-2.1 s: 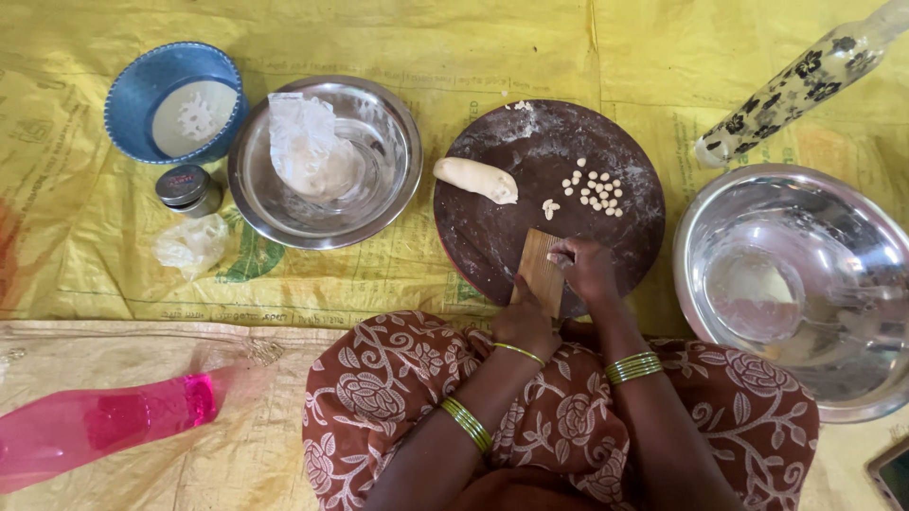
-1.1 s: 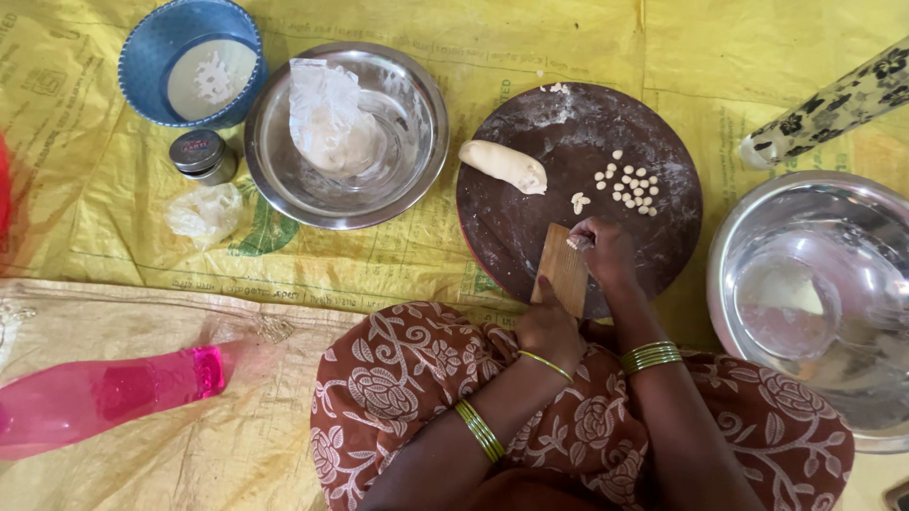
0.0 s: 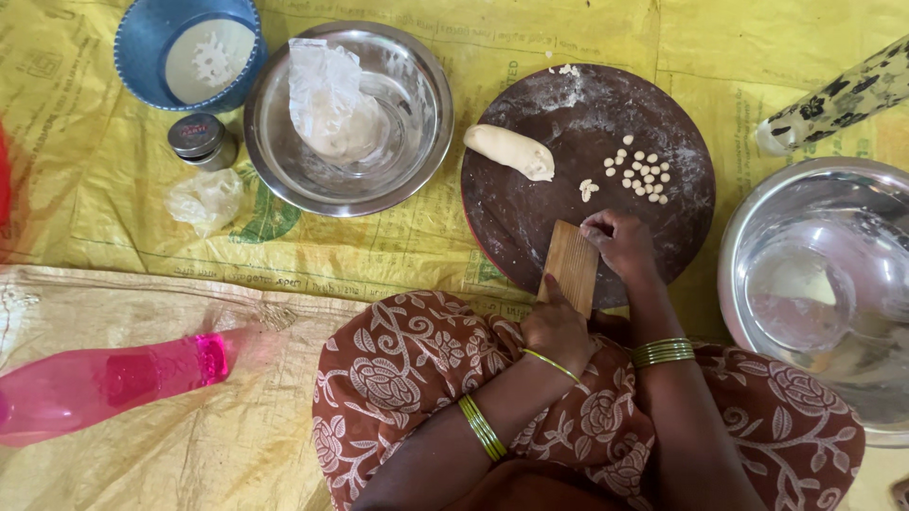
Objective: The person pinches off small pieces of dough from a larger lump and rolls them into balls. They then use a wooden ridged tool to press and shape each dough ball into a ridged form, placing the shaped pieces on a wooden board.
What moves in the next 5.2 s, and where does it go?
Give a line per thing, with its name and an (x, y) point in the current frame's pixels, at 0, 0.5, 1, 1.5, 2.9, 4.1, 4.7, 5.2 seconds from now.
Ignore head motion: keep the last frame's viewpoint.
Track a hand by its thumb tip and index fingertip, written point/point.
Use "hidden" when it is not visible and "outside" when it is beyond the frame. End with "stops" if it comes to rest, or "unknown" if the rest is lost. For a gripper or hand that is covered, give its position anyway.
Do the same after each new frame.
small dough piece: (588, 231) (602, 193) (606, 193) (606, 193) (606, 193) hidden hidden hidden
small dough piece: hidden hidden hidden (633, 227) (580, 244) (608, 196) stops
left hand: (580, 337)/(563, 304) (591, 342)/(549, 286) (589, 343)/(556, 291) (589, 342)/(554, 284) (572, 336)/(554, 295) (590, 342)/(550, 282) stops
right hand: (583, 231)/(589, 224) (604, 200)/(610, 192) (642, 216)/(646, 194) (627, 223)/(631, 216) (578, 240)/(589, 232) (612, 199)/(614, 189) (637, 210)/(636, 190) (622, 224)/(627, 217)

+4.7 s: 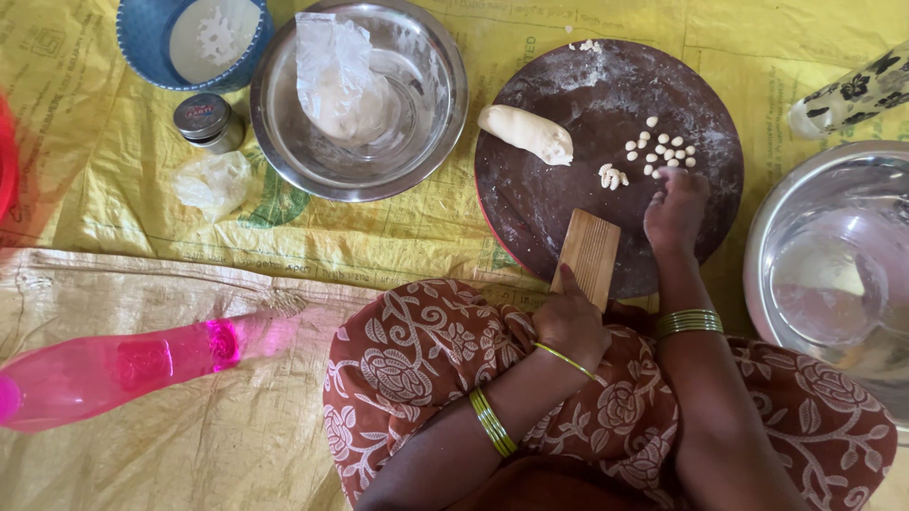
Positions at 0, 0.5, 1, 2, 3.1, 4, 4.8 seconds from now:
small dough piece: hidden (647, 213) (602, 243) (603, 226) (637, 189) (631, 200) (631, 200)
small dough piece: hidden hidden hidden hidden hidden (650, 194) (601, 247)
left hand: (598, 334)/(565, 277) (602, 338)/(566, 276) (594, 331)/(562, 272) (594, 334)/(577, 296) stops
right hand: (660, 195)/(661, 173) (644, 210)/(650, 203) (600, 244)/(602, 237) (604, 225)/(617, 209) (639, 188)/(642, 183) (646, 190)/(654, 189) (601, 252)/(603, 244)

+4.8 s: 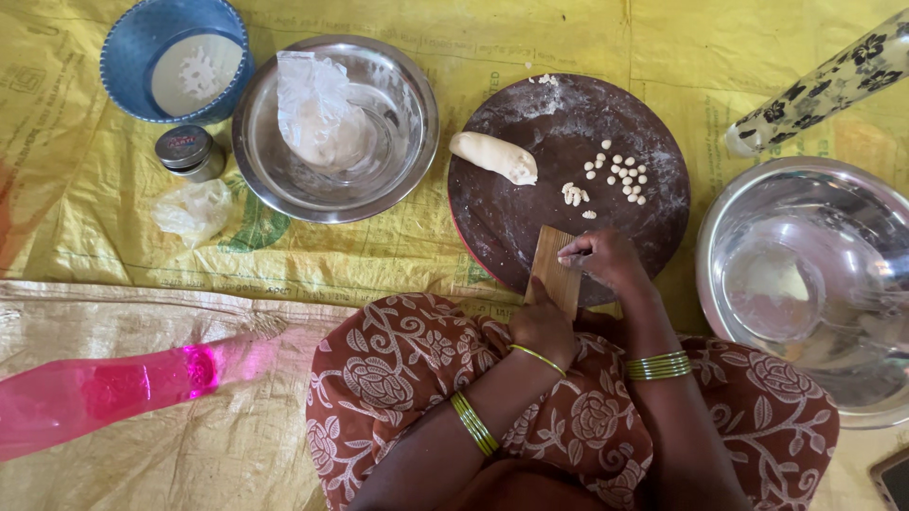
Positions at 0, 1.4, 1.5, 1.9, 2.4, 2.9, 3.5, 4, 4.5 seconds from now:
small dough piece: (564, 258) (564, 237) (564, 236) (585, 216) (591, 212) hidden hidden hidden hidden
small dough piece: (632, 197) (632, 197) (632, 197) (632, 197) (632, 197) (629, 212) (591, 225) (566, 259) (563, 256)
right hand: (564, 263)/(566, 255) (570, 224)/(579, 222) (572, 225)/(576, 222) (593, 216)/(598, 211) (598, 207)/(595, 195) (631, 213)/(631, 204) (593, 231)/(596, 225) (565, 264)/(566, 258) (560, 258)/(572, 247)

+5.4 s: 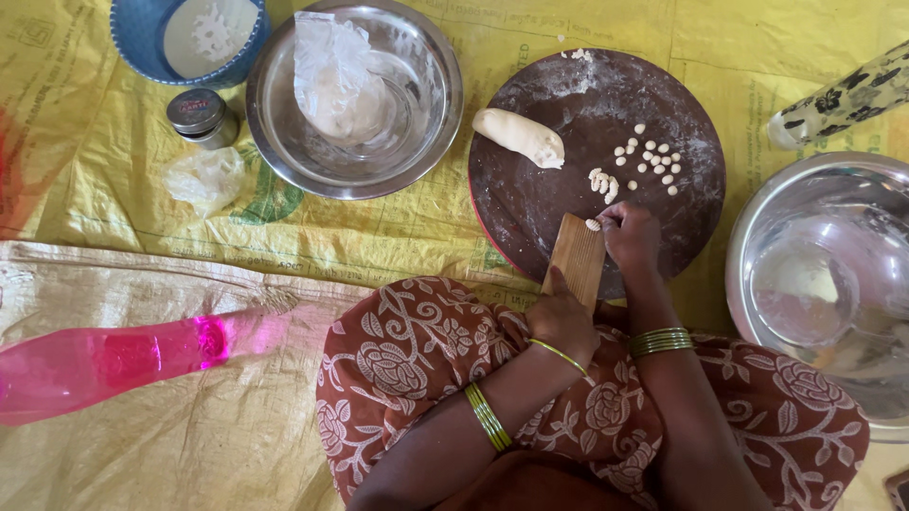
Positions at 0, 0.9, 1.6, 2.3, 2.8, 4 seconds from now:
small dough piece: (592, 224) (610, 190) hidden hidden hidden hidden
small dough piece: (632, 185) hidden (626, 200) (602, 219) (585, 254) (593, 228)
right hand: (602, 218)/(605, 215) (606, 200)/(611, 196) (628, 207)/(629, 186) (605, 224)/(608, 217) (584, 258)/(588, 251) (603, 215)/(607, 213)

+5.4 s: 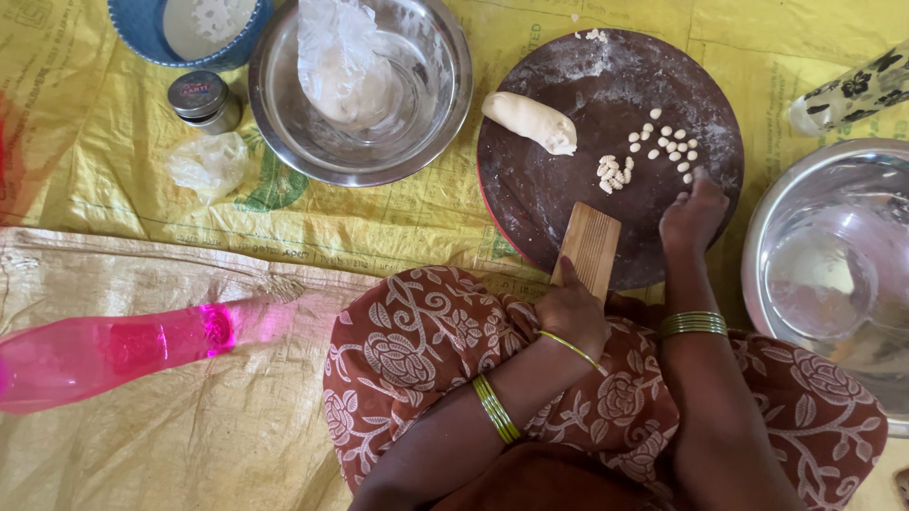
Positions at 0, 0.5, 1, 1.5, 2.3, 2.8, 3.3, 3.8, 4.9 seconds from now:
small dough piece: (687, 179) (653, 205) (602, 238) (601, 241) (605, 217) (606, 215) (635, 166) hidden hidden
small dough piece: (653, 153) (653, 153) (653, 153) (653, 153) (653, 153) (653, 153) (653, 153) hidden (602, 243)
right hand: (685, 193)/(696, 168) (652, 206)/(656, 196) (601, 240)/(604, 232) (596, 243)/(601, 235) (610, 217)/(614, 208) (614, 205)/(615, 204) (632, 178)/(643, 175) (664, 183)/(660, 150) (603, 245)/(606, 237)

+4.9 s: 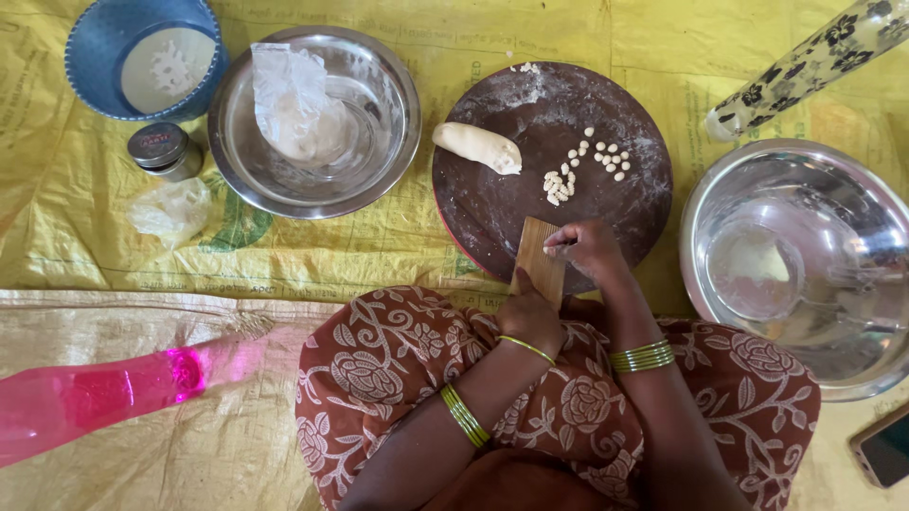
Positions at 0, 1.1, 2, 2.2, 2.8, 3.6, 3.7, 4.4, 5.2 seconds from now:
small dough piece: (548, 250) (549, 229) (572, 174) hidden hidden hidden hidden hidden hidden
small dough piece: hidden hidden hidden hidden hidden (552, 246) (551, 246) (552, 231) (561, 206)
left hand: (547, 325)/(535, 292) (548, 321)/(527, 285) (548, 318)/(528, 287) (549, 309)/(520, 276) (543, 320)/(526, 287) (551, 325)/(529, 281) (548, 322)/(529, 282) (547, 320)/(532, 294) (551, 318)/(521, 273)
right hand: (548, 252)/(550, 244) (551, 222)/(559, 221) (577, 178)/(586, 173) (579, 168)/(584, 163) (582, 182)/(588, 179) (549, 247)/(553, 240) (548, 248)/(552, 241) (552, 226)/(557, 223) (560, 208)/(564, 203)

